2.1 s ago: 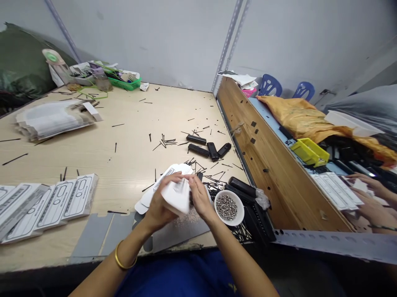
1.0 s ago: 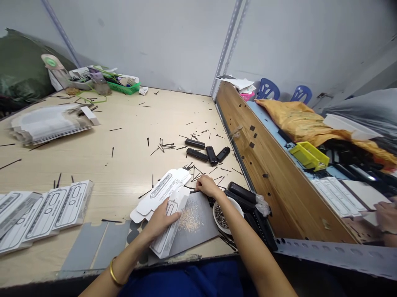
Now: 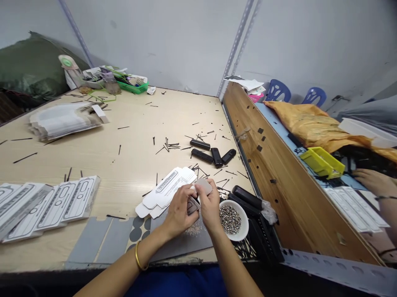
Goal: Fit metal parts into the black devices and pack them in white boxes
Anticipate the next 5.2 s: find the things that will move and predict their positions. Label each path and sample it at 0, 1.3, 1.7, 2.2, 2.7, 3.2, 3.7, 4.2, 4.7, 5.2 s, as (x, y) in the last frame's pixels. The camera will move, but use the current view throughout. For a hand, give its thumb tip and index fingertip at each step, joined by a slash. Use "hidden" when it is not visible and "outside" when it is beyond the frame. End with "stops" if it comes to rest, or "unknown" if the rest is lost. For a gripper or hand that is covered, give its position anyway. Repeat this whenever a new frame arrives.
white printed box: (195, 200) (150, 186) (105, 195) stops
black oblong device: (202, 156) (202, 156) (202, 156) (208, 155) (193, 187) (194, 187) (198, 191) (200, 190) (215, 188) (205, 196)
left hand: (194, 209)/(194, 196) (164, 181)/(150, 169) (149, 176)/(142, 164) (202, 159)/(205, 155) (190, 182)/(191, 180) (189, 183)/(191, 181) (192, 188)/(193, 185) (194, 188)/(193, 185) (212, 203)/(208, 189) (205, 199)/(200, 188)
right hand: (197, 187)/(198, 185) (199, 193)/(200, 182) (229, 208)/(227, 209) (229, 206)/(227, 207) (211, 199)/(212, 200) (216, 200)/(216, 201) (213, 201)/(213, 202) (213, 205)/(209, 206) (240, 200)/(238, 199) (218, 187)/(215, 189)

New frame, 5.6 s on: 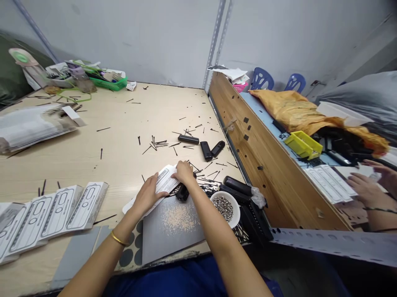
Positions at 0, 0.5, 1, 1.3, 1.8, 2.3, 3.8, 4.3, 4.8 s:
white printed box: (163, 181) (168, 213) (174, 234) (175, 238) (183, 219) (170, 204) (185, 187) (192, 189) (193, 186)
black oblong device: (184, 191) (184, 191) (184, 191) (184, 191) (184, 191) hidden hidden hidden (193, 186)
thin black pin: hidden hidden hidden hidden hidden hidden (205, 181) (198, 185) hidden
left hand: (169, 193)/(161, 175) (170, 197)/(181, 188) (188, 203)/(183, 188) (188, 208)/(172, 186) (183, 223)/(179, 193) (173, 213)/(168, 191) (192, 192)/(181, 172) (195, 194)/(190, 171) (198, 192)/(189, 170)
right hand: (173, 176)/(177, 168) (188, 175)/(194, 174) (186, 192)/(187, 191) (187, 187)/(189, 193) (200, 195)/(200, 198) (186, 184)/(180, 177) (205, 175)/(208, 176) (199, 182)/(200, 183) (228, 198)/(226, 202)

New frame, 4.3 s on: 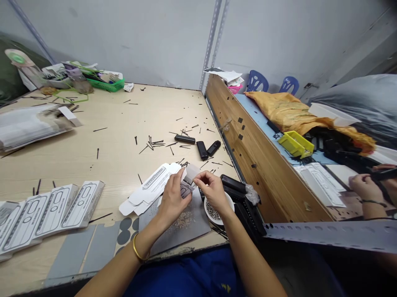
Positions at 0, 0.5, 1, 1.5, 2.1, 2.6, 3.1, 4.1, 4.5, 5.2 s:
white printed box: (186, 184) (186, 182) (187, 182) (192, 185) (192, 187) (182, 187) (21, 223) (27, 217) stops
black oblong device: (202, 150) (202, 150) (202, 150) (202, 150) (202, 150) (202, 150) (202, 150) (190, 173) (184, 184) (184, 192)
left hand: (190, 191)/(185, 169) (193, 189)/(184, 167) (193, 189)/(183, 168) (196, 194)/(188, 174) (200, 195)/(188, 171) (192, 199)/(188, 180) (70, 187)/(34, 181) unknown
right hand: (193, 178)/(195, 180) (223, 196)/(222, 200) (223, 197)/(223, 198) (204, 185)/(203, 179) (196, 187)/(194, 184) (217, 201)/(215, 183) (226, 196)/(224, 193) (219, 197)/(217, 197) (206, 193)/(205, 194) (203, 197)/(201, 198)

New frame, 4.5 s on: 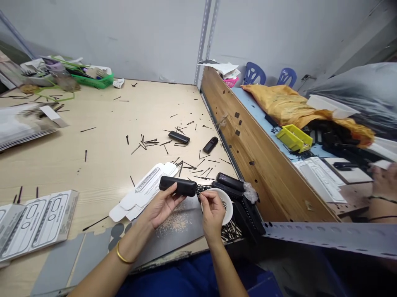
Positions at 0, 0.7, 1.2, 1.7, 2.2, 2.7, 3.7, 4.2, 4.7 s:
white printed box: (146, 184) (146, 184) (146, 184) (146, 184) (146, 184) (156, 177) (164, 237) (165, 246) (162, 237)
black oblong device: (178, 186) (178, 195) (174, 197) (179, 202) (175, 189) (177, 200) hidden hidden hidden
left hand: (178, 186)/(179, 182) (177, 191)/(181, 189) (175, 193)/(177, 191) (183, 204)/(182, 195) (179, 186)/(176, 181) (163, 189)/(158, 180) (175, 209)/(171, 189) (177, 212)/(161, 188) (170, 244)/(165, 206)
right hand: (202, 196)/(201, 196) (199, 200)/(197, 201) (196, 203)/(194, 205) (210, 201)/(208, 202) (197, 173)/(195, 172) (172, 171)/(174, 169) (182, 195)/(179, 196) (176, 191)/(180, 195) (183, 197)/(181, 199)

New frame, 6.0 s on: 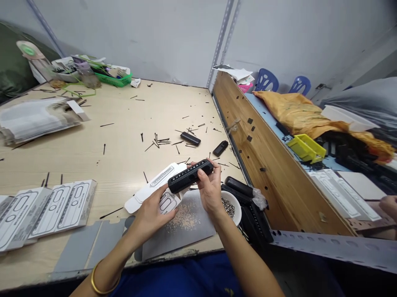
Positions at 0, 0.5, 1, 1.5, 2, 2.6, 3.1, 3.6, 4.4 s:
white printed box: (167, 202) (163, 190) (184, 188) (180, 190) (179, 191) (51, 206) stops
black oblong device: (190, 177) (164, 189) (184, 187) hidden hidden hidden hidden hidden hidden
black oblong device: (190, 139) (190, 139) (190, 139) (190, 139) (190, 139) (190, 139) (193, 141) (190, 188) (186, 194)
thin black pin: hidden (199, 168) (199, 178) hidden hidden hidden hidden hidden hidden
left hand: (176, 204)/(170, 185) (175, 197)/(163, 177) (194, 197)/(180, 173) (188, 199)/(175, 174) (185, 196)/(175, 177) (147, 165)/(142, 154) (193, 143)/(194, 140) (187, 181)/(187, 177) (182, 188)/(184, 185)
right hand: (204, 169)/(210, 160) (197, 173)/(197, 175) (206, 171)/(211, 164) (180, 189)/(179, 189) (182, 200)/(181, 186) (221, 207)/(218, 209) (228, 200)/(225, 199) (210, 198)/(209, 197) (206, 203)/(203, 204)

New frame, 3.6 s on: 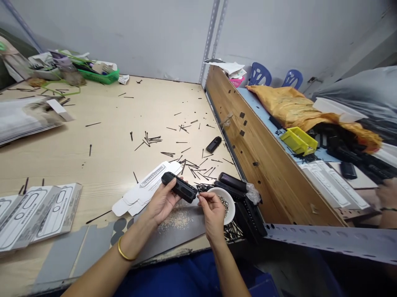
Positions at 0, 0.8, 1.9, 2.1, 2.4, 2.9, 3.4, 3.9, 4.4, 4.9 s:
white printed box: (147, 183) (147, 183) (147, 183) (147, 183) (147, 183) (147, 183) (147, 183) (155, 178) (146, 219) (164, 224)
black oblong device: (179, 187) (175, 195) (176, 195) (175, 196) (175, 194) (192, 196) (190, 197) (188, 206) stops
left hand: (176, 181)/(176, 177) (171, 188)/(174, 185) (174, 187)/(175, 185) (174, 189)/(173, 186) (173, 189)/(171, 183) (193, 196)/(190, 185) (190, 188)/(178, 169) (154, 191)/(148, 170) (158, 207)/(177, 204) (176, 211)/(183, 196)
right hand: (200, 197)/(200, 195) (197, 202)/(194, 203) (197, 205)/(194, 207) (194, 210)/(192, 209) (196, 211)/(194, 212) (220, 200)/(217, 199) (207, 187)/(205, 190) (171, 173)/(175, 168) (178, 185)/(185, 182) (186, 185)/(186, 190)

